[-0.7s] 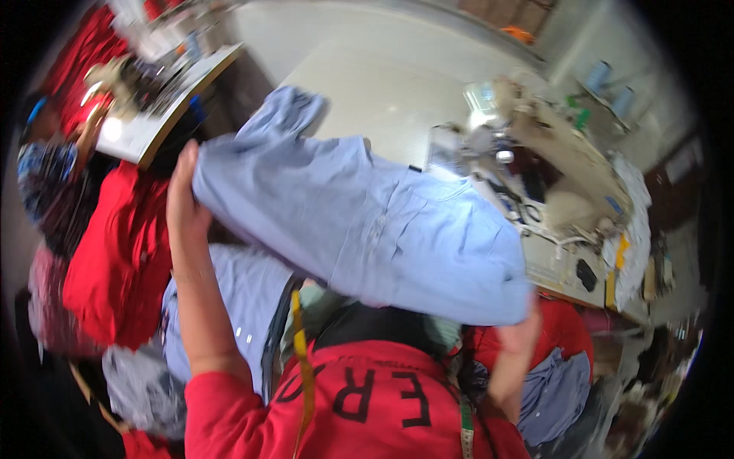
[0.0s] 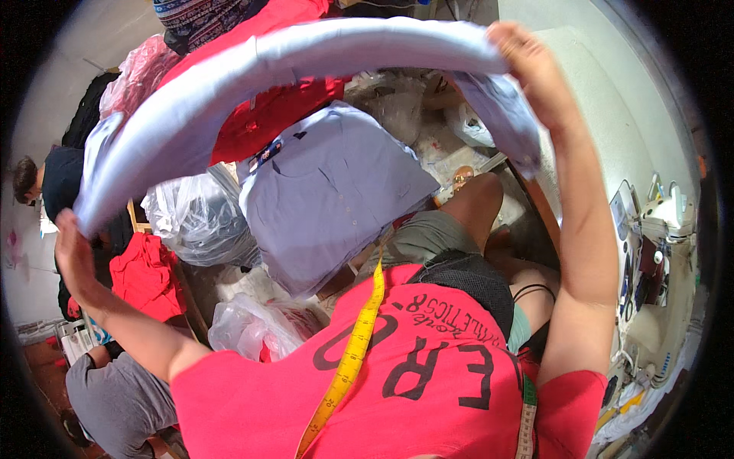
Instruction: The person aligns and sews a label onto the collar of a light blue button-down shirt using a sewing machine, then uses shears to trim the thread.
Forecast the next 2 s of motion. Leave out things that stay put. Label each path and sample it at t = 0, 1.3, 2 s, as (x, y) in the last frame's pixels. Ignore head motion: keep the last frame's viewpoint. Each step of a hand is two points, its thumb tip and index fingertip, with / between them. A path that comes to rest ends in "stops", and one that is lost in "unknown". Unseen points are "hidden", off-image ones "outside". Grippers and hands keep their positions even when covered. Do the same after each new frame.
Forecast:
light blue button-down shirt: (287, 63) (461, 235) (461, 235)
light blue button-down shirt: hidden (488, 443) outside
left hand: (67, 221)/(72, 212) (555, 204)/(554, 205) (585, 237)/(586, 229)
right hand: (492, 43)/(483, 38) outside unknown

